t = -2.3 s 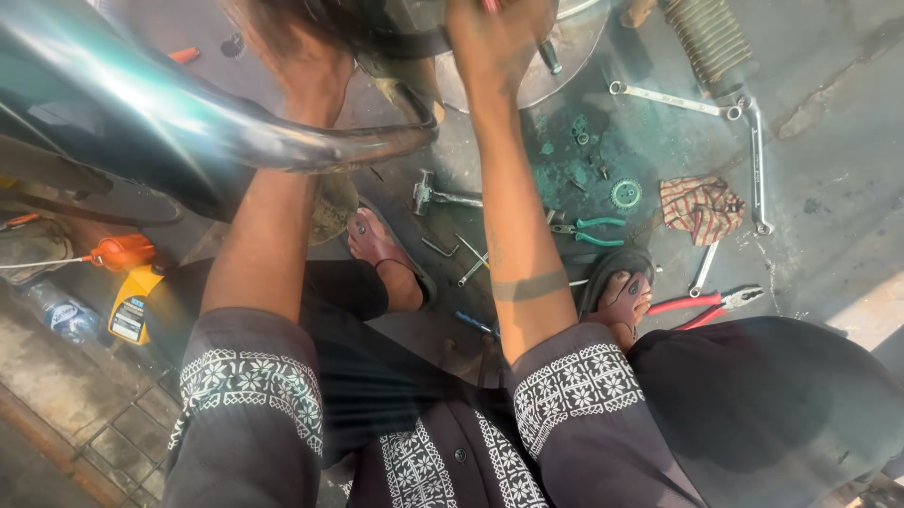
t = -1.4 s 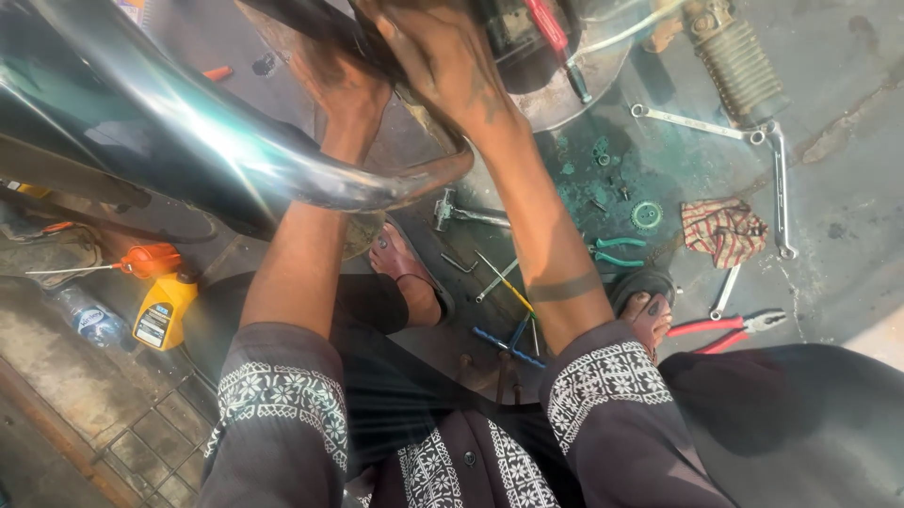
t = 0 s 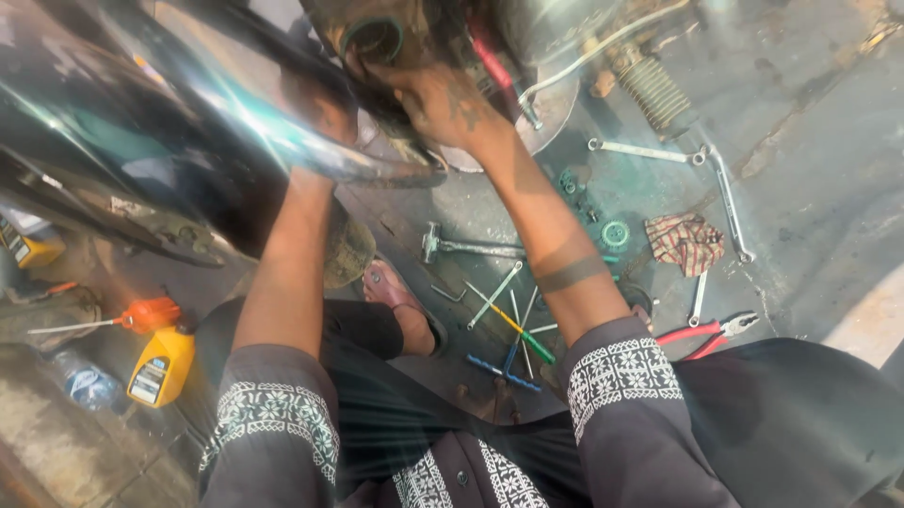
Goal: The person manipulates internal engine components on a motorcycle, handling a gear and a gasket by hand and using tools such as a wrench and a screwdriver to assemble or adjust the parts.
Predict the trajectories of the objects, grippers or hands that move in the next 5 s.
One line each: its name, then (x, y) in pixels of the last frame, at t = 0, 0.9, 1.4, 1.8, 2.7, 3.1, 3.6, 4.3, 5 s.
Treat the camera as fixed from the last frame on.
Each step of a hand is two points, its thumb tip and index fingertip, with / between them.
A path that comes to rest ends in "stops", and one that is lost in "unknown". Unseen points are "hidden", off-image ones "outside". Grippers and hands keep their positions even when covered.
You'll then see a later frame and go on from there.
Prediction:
small red-handled screwdriver: (487, 59) (487, 59) (487, 59) (487, 59) (487, 59) (487, 59) (487, 59) (465, 52) (472, 50)
left hand: (346, 63)/(313, 38) (354, 54)/(331, 53) (356, 56)/(327, 47) (357, 61)/(324, 65) (361, 48)/(327, 54) (355, 43)/(338, 60) (364, 87)/(346, 86) (439, 82)/(436, 65) (450, 52)/(433, 53)
right hand: (404, 94)/(378, 70) (394, 88)/(378, 58) (412, 76)/(374, 48) (421, 75)/(367, 39) (412, 78)/(375, 32) (396, 71)/(384, 30) (392, 67)/(384, 20) (487, 43)/(497, 34) (472, 50)/(487, 43)

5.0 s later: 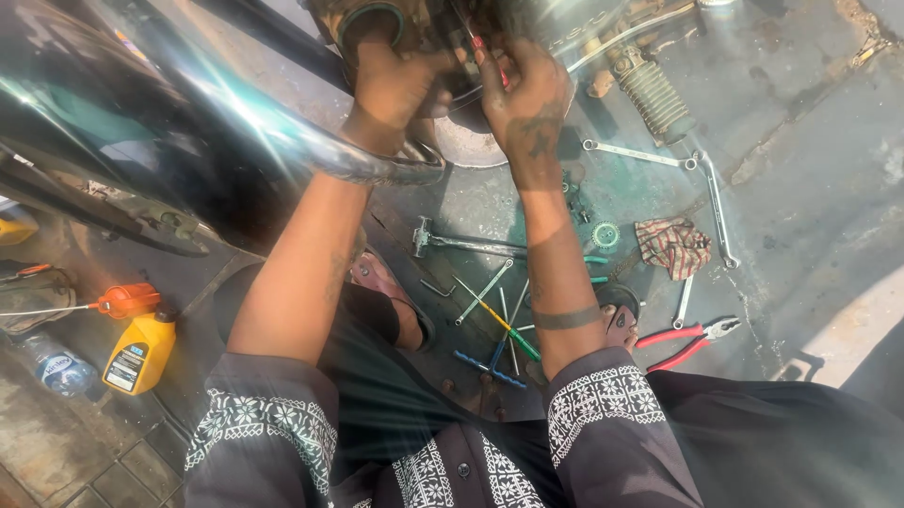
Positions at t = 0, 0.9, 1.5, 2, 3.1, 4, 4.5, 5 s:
small red-handled screwdriver: (480, 49) (481, 64) hidden hidden (399, 86) (361, 68) (365, 63) (448, 143)
left hand: (458, 51)/(439, 50) (466, 66)/(475, 63) (473, 67)/(481, 78) (475, 73)/(481, 74) (415, 87)/(426, 92) (365, 85)/(363, 80) (386, 79)/(379, 65) (451, 124)/(447, 122)

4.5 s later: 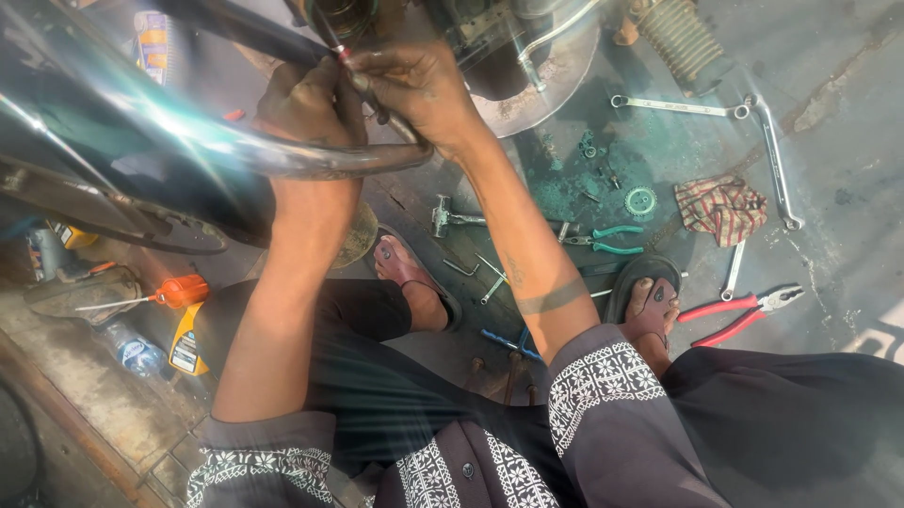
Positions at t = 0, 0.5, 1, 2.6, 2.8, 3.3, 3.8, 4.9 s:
small red-handled screwdriver: (339, 51) (423, 125) (460, 107) (434, 61) (446, 51) (469, 59) hidden (455, 214)
left hand: (342, 73)/(336, 58) (429, 110)/(426, 107) (463, 94)/(457, 83) (433, 51)/(366, 4) (405, 43)/(350, 11) (418, 29)/(389, 14) (424, 56)/(373, 25) (386, 38)/(402, 36)
right hand: (361, 85)/(350, 63) (488, 142)/(488, 135) (603, 182)/(606, 176) (440, 4)/(456, 1) (435, 6)/outside outside (406, 8)/outside (398, 25)/outside

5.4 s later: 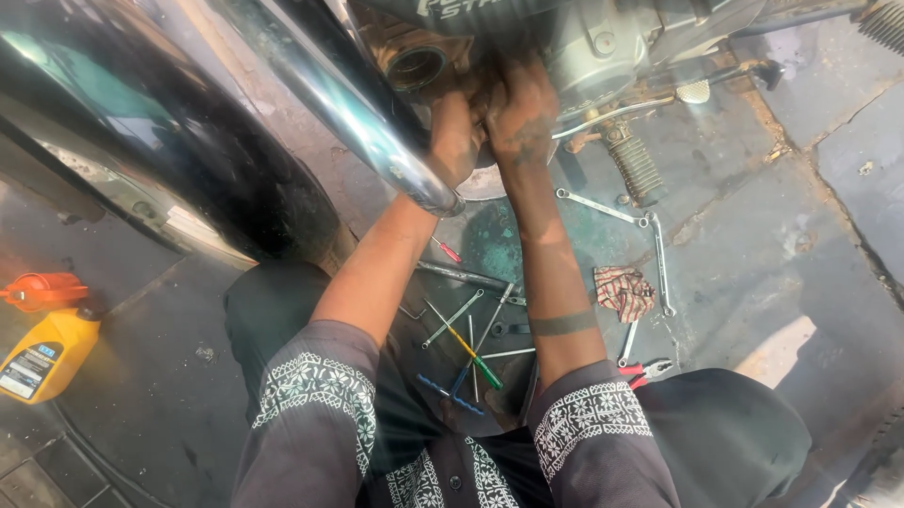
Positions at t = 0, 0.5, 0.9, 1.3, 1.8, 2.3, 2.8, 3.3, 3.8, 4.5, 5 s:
blue T-handle socket wrench: (476, 347) (476, 347) (476, 347) (476, 347) (476, 347) (476, 347) (476, 347) (476, 347) (476, 347) (499, 343) (544, 332)
left hand: (469, 81)/(486, 77) (466, 83)/(487, 72) (464, 90)/(488, 80) (463, 88)/(491, 79) (472, 86)/(490, 84) (475, 82)/(489, 76) (492, 67)/(497, 89) (494, 62)/(495, 80) (486, 110)/(490, 112) (490, 100)/(495, 97) (503, 82)/(508, 76)
right hand: (501, 74)/(498, 50) (508, 75)/(502, 44) (509, 75)/(504, 43) (495, 60)/(497, 53) (506, 56)/(494, 78) (507, 67)/(511, 43) (519, 45)/(516, 79) (515, 41)/(506, 73) (476, 239)/(488, 251) (476, 361)/(484, 359) (530, 334)/(535, 316)

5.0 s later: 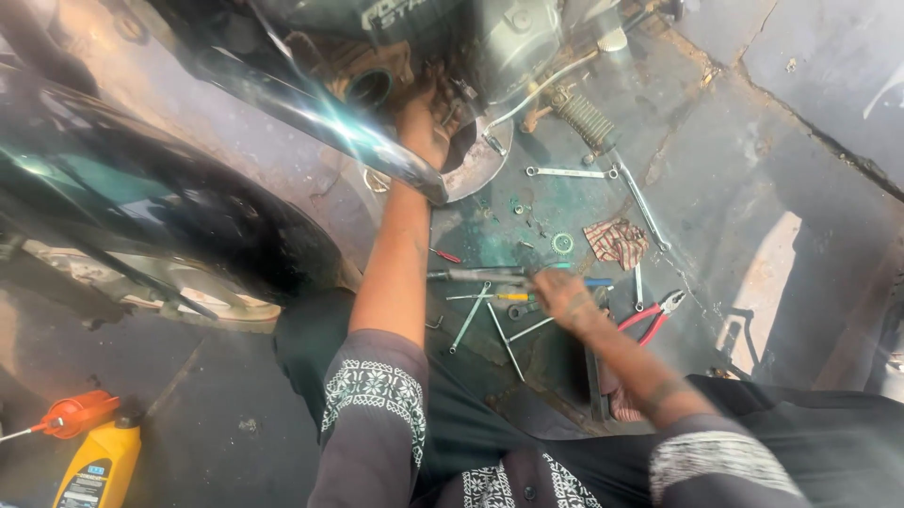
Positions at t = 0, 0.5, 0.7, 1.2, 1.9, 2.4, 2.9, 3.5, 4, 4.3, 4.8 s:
blue T-handle socket wrench: (544, 278) (612, 253) (590, 197) (533, 155) (527, 149) (538, 124) (512, 140) (497, 157) (488, 161) (519, 152) (555, 109)
left hand: (432, 74)/(436, 68) (430, 63)/(432, 56) (430, 68)/(433, 62) (424, 81)/(430, 72) (420, 77)/(430, 71) (424, 86)/(432, 84) (435, 84)/(434, 84) (431, 86)/(439, 85) (450, 81)/(450, 76) (455, 72)/(454, 75) (448, 74)/(461, 75)
right hand: (533, 288)/(531, 271) (634, 304)/(603, 246) (636, 244)/(640, 207) (569, 207)/(564, 179) (584, 211)/(565, 175) (594, 157)/(580, 135) (566, 187)/(548, 162) (537, 225)/(534, 196) (521, 222)/(523, 201) (551, 197)/(556, 174) (590, 129)/(596, 105)

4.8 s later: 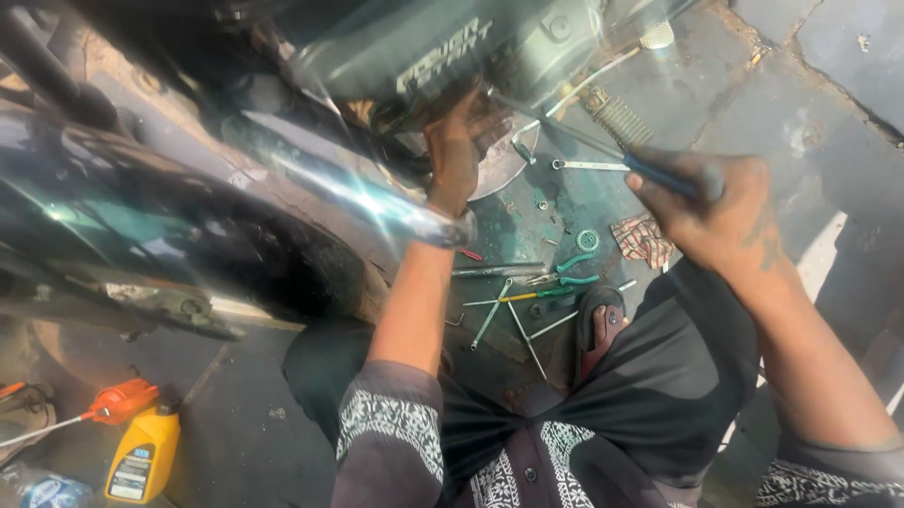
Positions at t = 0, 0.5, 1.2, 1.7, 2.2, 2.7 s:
small red-handled screwdriver: (470, 254) (470, 254) (470, 254) (470, 254) (470, 254) (438, 261)
blue T-handle socket wrench: (590, 143) (553, 170) (548, 182) (527, 209) (500, 287) (524, 277)
left hand: (473, 88)/(487, 86) (461, 90)/(475, 76) (472, 84)/(476, 77) (478, 121)/(486, 123) (444, 118)/(446, 127) (441, 121)/(447, 130)
right hand: (630, 175)/(638, 147) (592, 223)/(602, 204) (587, 225)/(576, 211) (599, 233)/(578, 254) (555, 298)/(565, 313) (440, 277)/(438, 271)

